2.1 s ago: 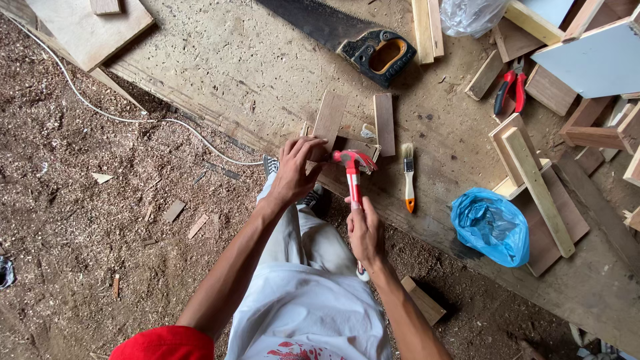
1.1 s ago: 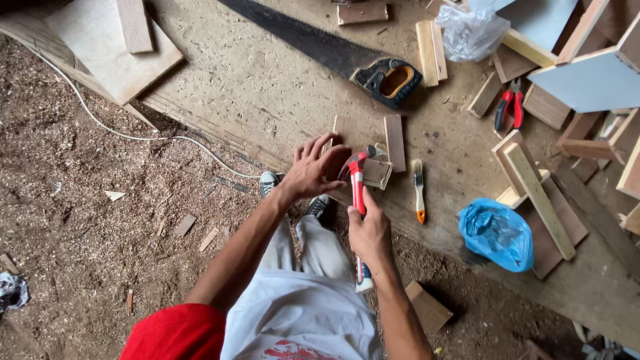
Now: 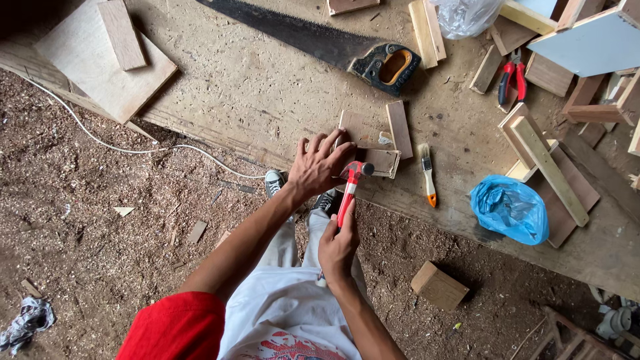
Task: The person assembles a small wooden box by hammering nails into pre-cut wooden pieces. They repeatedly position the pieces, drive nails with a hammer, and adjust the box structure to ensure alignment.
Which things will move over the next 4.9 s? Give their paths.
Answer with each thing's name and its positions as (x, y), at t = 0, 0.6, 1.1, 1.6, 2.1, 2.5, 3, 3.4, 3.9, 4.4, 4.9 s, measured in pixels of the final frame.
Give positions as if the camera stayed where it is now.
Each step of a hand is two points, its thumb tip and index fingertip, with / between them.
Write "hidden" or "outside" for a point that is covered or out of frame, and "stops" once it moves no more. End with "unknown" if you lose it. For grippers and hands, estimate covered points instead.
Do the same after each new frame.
red claw hammer: (346, 203) (335, 203) (370, 206) (366, 203) (367, 200) (361, 195) (335, 201) (327, 204) (320, 202) (341, 207) (379, 204)
left hand: (346, 188)/(348, 143) (349, 179)/(347, 141) (351, 184)/(348, 141) (350, 183)/(349, 140) (346, 179)/(349, 143) (347, 179)/(351, 141) (343, 177)/(351, 145) (340, 175)/(352, 146) (337, 172)/(355, 146) (342, 186)/(353, 146) (350, 182)/(350, 144)
right hand: (334, 217)/(355, 198) (320, 216)/(336, 205) (357, 217)/(361, 200) (357, 212)/(356, 201) (359, 208)/(358, 198) (351, 200)/(354, 189) (317, 211)/(331, 198) (305, 209)/(317, 207) (303, 206)/(324, 205) (327, 208)/(335, 198) (374, 213)/(367, 208)

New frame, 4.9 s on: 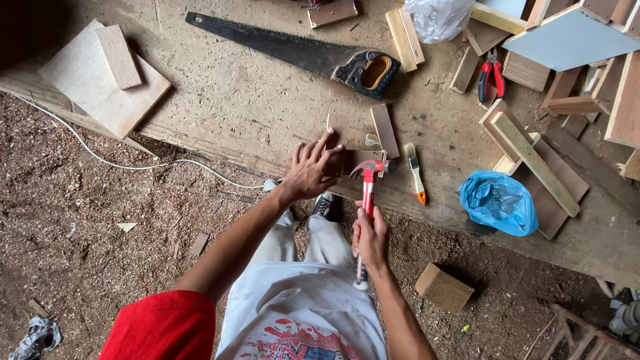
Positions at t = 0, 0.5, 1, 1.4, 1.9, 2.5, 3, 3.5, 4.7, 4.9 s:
red claw hammer: (367, 202) (385, 189) (378, 182) (378, 163) (377, 150) (357, 129) (359, 124) (370, 127) (357, 123) (351, 122)
right hand: (361, 211)/(355, 206) (372, 202)/(375, 195) (375, 188)/(378, 190) (382, 167)/(369, 155) (375, 156)/(352, 166) (365, 133)/(348, 146) (350, 140)/(344, 149) (360, 144)/(358, 138) (359, 139)/(353, 137) (356, 138)/(354, 134)

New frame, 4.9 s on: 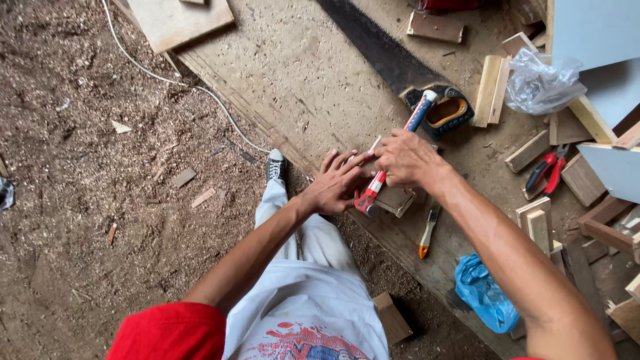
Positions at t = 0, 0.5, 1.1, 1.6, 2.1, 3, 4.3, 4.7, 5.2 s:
red claw hammer: (393, 157) (392, 158) (386, 157) (399, 165) (404, 211) (376, 242) (379, 235) (389, 224) (386, 210)
left hand: (355, 201)/(367, 173) (354, 204)/(368, 173) (357, 201)/(365, 175) (359, 204)/(373, 172) (366, 207)/(366, 170) (360, 204)/(366, 166) (359, 206)/(367, 166) (356, 205)/(366, 165) (357, 206)/(362, 161)
right hand: (389, 175)/(389, 170) (390, 170)/(387, 167) (382, 144)/(371, 144) (379, 170)/(380, 160) (386, 225)/(388, 221) (368, 241)/(367, 243) (371, 231)/(374, 225) (376, 218)/(385, 223) (376, 211)/(381, 206)

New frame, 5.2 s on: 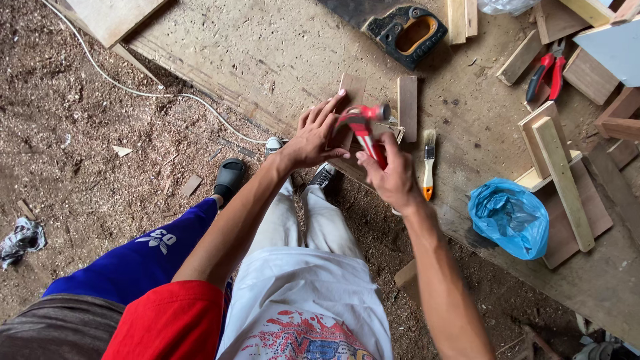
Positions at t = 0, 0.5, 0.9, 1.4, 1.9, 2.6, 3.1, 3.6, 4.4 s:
red claw hammer: (373, 150) (393, 143) (373, 106) (380, 95) (370, 85) (383, 121) (376, 102) (370, 85) (394, 121)
left hand: (349, 160)/(343, 112) (343, 151)/(352, 111) (348, 145)/(350, 111) (342, 142)/(353, 100) (342, 151)/(351, 98) (346, 142)/(352, 102) (344, 152)/(352, 102) (340, 152)/(352, 102) (346, 158)/(354, 104)
right hand: (363, 154)/(368, 148) (373, 151)/(354, 157) (366, 116)/(355, 127) (384, 88)/(389, 88) (369, 73)/(379, 81) (376, 127)/(380, 120) (367, 106)/(377, 102) (365, 81)/(381, 84) (389, 116)/(396, 126)

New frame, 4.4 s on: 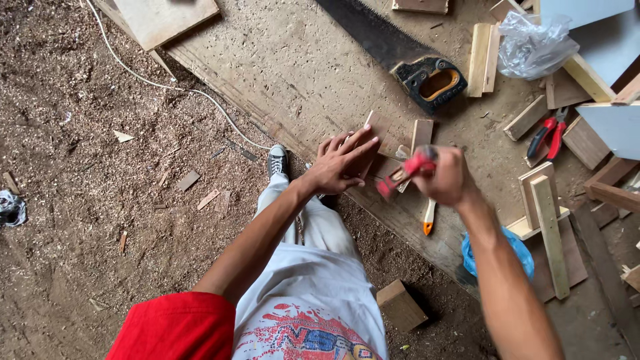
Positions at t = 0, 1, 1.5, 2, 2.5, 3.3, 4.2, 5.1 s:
red claw hammer: (415, 168) (374, 220) (376, 230) (379, 237) (387, 214) (392, 210) (391, 206) (382, 209)
small thin plywood slat: (370, 141) (364, 145) (362, 153) (360, 162) (363, 154) (364, 154) (370, 146) (372, 142)
left hand: (360, 189)/(376, 142) (355, 189)/(372, 144) (354, 196)/(369, 150) (353, 200)/(368, 154) (356, 198)/(364, 145) (358, 194)/(368, 142) (361, 191)/(373, 141) (360, 192)/(375, 142)
right hand: (411, 162)/(415, 172) (367, 221)/(373, 214) (367, 228)/(372, 222) (373, 236)/(378, 232) (383, 219)/(388, 222) (388, 213)/(394, 214) (388, 214)/(393, 216) (378, 221)/(383, 219)

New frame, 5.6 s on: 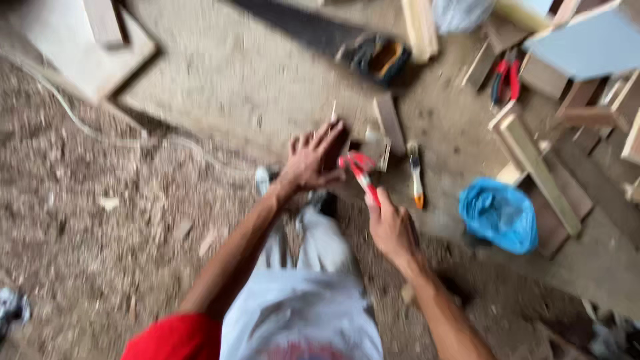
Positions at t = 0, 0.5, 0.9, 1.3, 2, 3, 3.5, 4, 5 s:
red claw hammer: (370, 191) (381, 195) (372, 184) (376, 167) (380, 181) (363, 190) (377, 194) (378, 192) (397, 212)
small thin plywood slat: (341, 133) (334, 135) (334, 134) (336, 132) (339, 145) (336, 131) (335, 134) (336, 142) (334, 105)
left hand: (347, 181)/(340, 126) (346, 177)/(334, 130) (346, 177)/(335, 129) (347, 177)/(337, 130) (348, 174)/(340, 125) (337, 172)/(338, 127) (345, 179)/(334, 131) (318, 164)/(343, 131) (328, 112)/(336, 84)
right hand: (372, 198)/(375, 201) (379, 200)/(384, 207) (369, 188)/(375, 189) (376, 176)/(381, 176) (373, 180)/(378, 174) (368, 198)/(372, 199) (371, 196)/(375, 190) (374, 192)/(378, 198) (395, 215)/(393, 226)

